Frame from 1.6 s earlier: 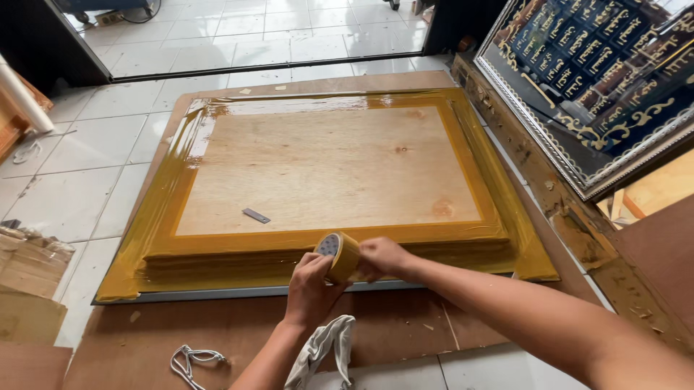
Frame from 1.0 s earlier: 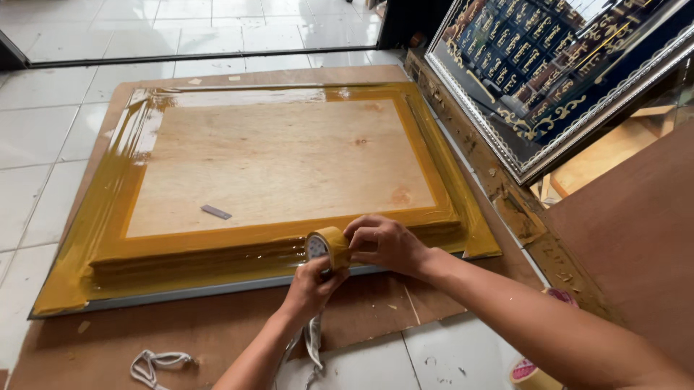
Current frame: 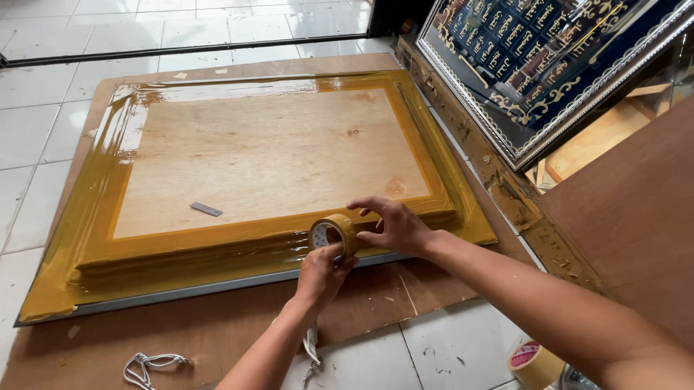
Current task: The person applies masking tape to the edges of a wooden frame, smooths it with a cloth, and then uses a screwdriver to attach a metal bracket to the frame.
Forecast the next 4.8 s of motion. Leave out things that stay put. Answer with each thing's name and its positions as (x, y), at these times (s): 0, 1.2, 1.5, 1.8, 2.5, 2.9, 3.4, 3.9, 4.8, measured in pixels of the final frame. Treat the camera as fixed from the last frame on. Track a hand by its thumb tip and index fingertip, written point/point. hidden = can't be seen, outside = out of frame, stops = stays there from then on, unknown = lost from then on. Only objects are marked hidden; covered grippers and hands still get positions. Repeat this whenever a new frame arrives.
brown packing tape roll: (333, 237) (336, 247) (338, 250) (340, 251) (361, 250) (381, 246) (387, 245) stops
left hand: (358, 257)/(347, 261) (355, 271)/(349, 270) (356, 274)/(351, 274) (355, 275)/(349, 278) (352, 258)/(351, 241) (392, 264)/(381, 236) (401, 261)/(393, 235) (400, 261)/(397, 239) (406, 256)/(390, 234)
right hand: (359, 234)/(349, 205) (358, 235)/(349, 218) (361, 241)/(361, 227) (365, 243)/(366, 236) (472, 217)/(469, 219) (492, 232)/(493, 236) (492, 235)/(495, 239) (494, 235)/(495, 239) (497, 231)/(494, 242)

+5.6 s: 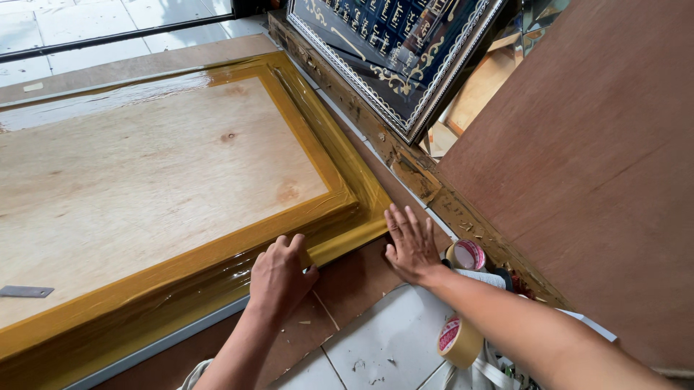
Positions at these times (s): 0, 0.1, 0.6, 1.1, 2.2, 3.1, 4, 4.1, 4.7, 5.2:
brown packing tape roll: (298, 260) (297, 257) (296, 270) (295, 261) (298, 258) (290, 264) (177, 315) (180, 313) (177, 301) (179, 301)
white cloth rag: (195, 376) (195, 376) (195, 376) (195, 376) (195, 376) (195, 376) outside outside (369, 292) (351, 233)
left hand: (312, 271)/(300, 246) (310, 271)/(299, 248) (303, 283)/(306, 254) (306, 274)/(302, 245) (307, 271)/(299, 251) (280, 278)/(283, 247) (191, 326)/(183, 299) (187, 322)/(190, 294) (214, 309)/(216, 286) (216, 316)/(217, 288)
right hand: (391, 246)/(386, 209) (399, 238)/(393, 205) (375, 218)/(370, 219) (390, 213)/(366, 208) (395, 258)/(379, 218) (389, 256)/(371, 220) outside outside/(210, 385) (364, 256)/(368, 260) (352, 228)/(363, 226)

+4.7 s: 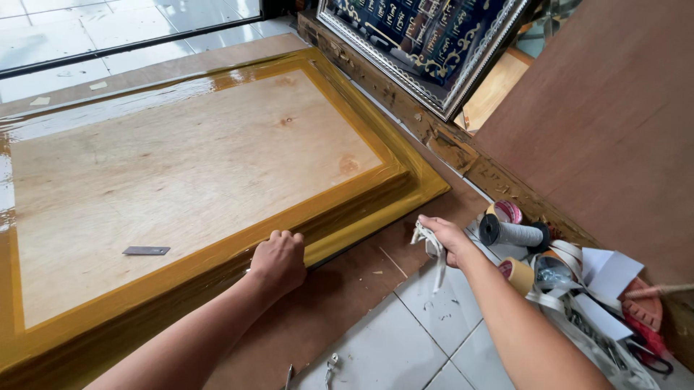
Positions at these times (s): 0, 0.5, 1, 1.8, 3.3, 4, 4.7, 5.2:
brown packing tape roll: (264, 261) (266, 261) (263, 265) (262, 267) (247, 287) (156, 331) (166, 328) (131, 335)
white cloth rag: (430, 245) (411, 196) (321, 253) (331, 247) (335, 241) (337, 234) (316, 254) (255, 286)
left hand: (297, 266)/(294, 248) (299, 272)/(295, 251) (299, 270)/(297, 253) (313, 289)/(300, 253) (235, 290)/(246, 262) (172, 342)/(168, 312) (182, 337)/(184, 304) (186, 335)/(181, 304)
right hand: (418, 218)/(419, 224) (407, 193)/(413, 193) (323, 271)/(317, 265) (338, 259)/(325, 248) (340, 266)/(326, 248) (338, 269)/(325, 245) (318, 298)/(305, 269) (260, 328)/(251, 307)

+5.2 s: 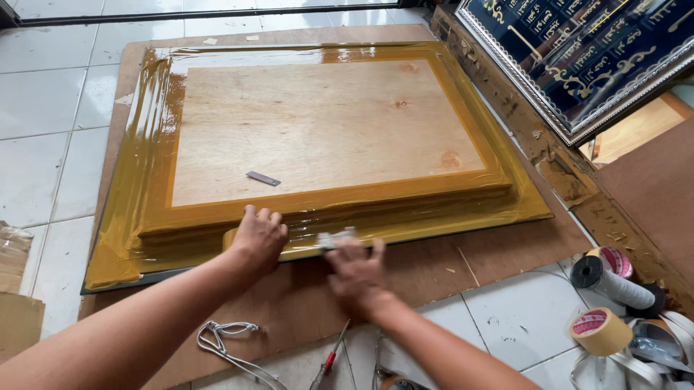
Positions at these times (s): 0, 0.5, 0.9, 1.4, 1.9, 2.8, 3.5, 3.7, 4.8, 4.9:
brown packing tape roll: (236, 242) (259, 236) (298, 238) (324, 227) (292, 248) (299, 246) (297, 251) (296, 249) (166, 281) (169, 280)
white cloth rag: (337, 241) (455, 230) (483, 212) (442, 211) (436, 211) (436, 213) (365, 235) (331, 240) (352, 234) (346, 238)
left hand: (274, 258)/(276, 233) (308, 264)/(300, 240) (347, 252)/(337, 245) (326, 234)/(323, 198) (309, 250)/(302, 227) (317, 251)/(315, 230) (321, 247)/(318, 231) (321, 246)/(315, 228) (187, 285)/(183, 259) (192, 287)/(190, 261)
right hand: (332, 278)/(329, 257) (455, 243)/(455, 231) (481, 222)/(482, 211) (447, 230)/(436, 215) (442, 236)/(428, 217) (438, 240)/(427, 218) (370, 268)/(354, 247) (344, 274)/(329, 253) (358, 261)/(346, 242) (350, 267)/(338, 246)

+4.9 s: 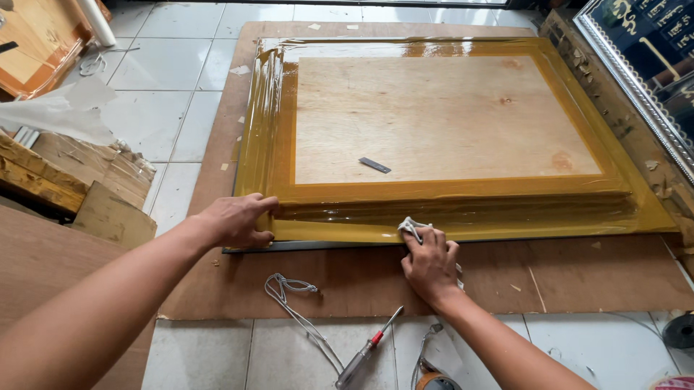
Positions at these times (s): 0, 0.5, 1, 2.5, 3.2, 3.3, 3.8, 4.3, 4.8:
brown packing tape roll: (255, 227) (254, 232) (257, 221) (194, 239) (200, 242) (199, 244) (202, 242) (188, 242) (188, 242)
white cloth rag: (412, 229) (333, 235) (428, 228) (357, 233) (297, 235) (317, 237) (233, 234) (278, 241) (340, 233)
left hand: (271, 238)/(273, 216) (277, 242)/(283, 219) (277, 236)/(274, 205) (207, 234)/(197, 226) (214, 231)/(231, 228) (216, 231)/(232, 229) (216, 238)/(230, 230) (247, 216)/(247, 185) (253, 217)/(258, 182)
right hand: (411, 257)/(402, 234) (337, 268)/(326, 247) (423, 234)/(428, 237) (353, 263)/(346, 240) (295, 267)/(295, 250) (315, 262)/(317, 252) (238, 252)/(237, 253) (287, 262)/(289, 261) (343, 259)/(345, 253)

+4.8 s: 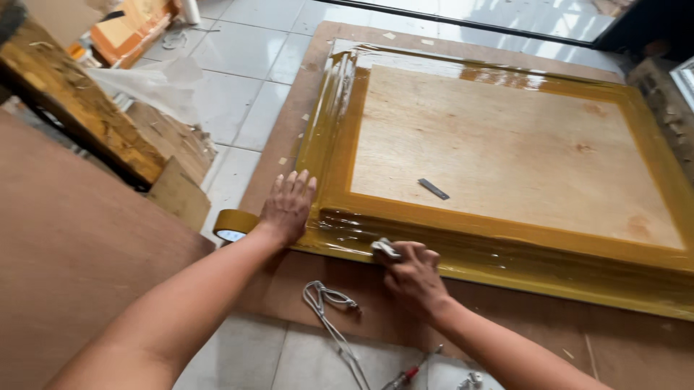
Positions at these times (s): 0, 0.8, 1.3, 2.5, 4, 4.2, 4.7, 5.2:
brown packing tape roll: (235, 226) (235, 226) (235, 226) (250, 225) (332, 302) stops
white cloth rag: (384, 249) (374, 253) (423, 279) (423, 279) (410, 327) (428, 327) (428, 327) hidden
grey snap-off cutter blade: (434, 188) (434, 188) (428, 184) (275, 228) (377, 294) hidden hidden hidden
left hand: (301, 215)/(313, 181) (348, 259)/(369, 235) (377, 223)/(380, 195) (259, 234)/(270, 215) (385, 258)/(389, 249) (404, 221)/(410, 201) outside/(554, 62) outside/(646, 138)
right hand: (384, 278)/(386, 271) (368, 270)/(366, 249) (432, 194)/(436, 182) (278, 239)/(279, 228) (387, 311)/(386, 311) (414, 213)/(411, 212) (606, 62)/(523, 73) (642, 131)/(572, 116)

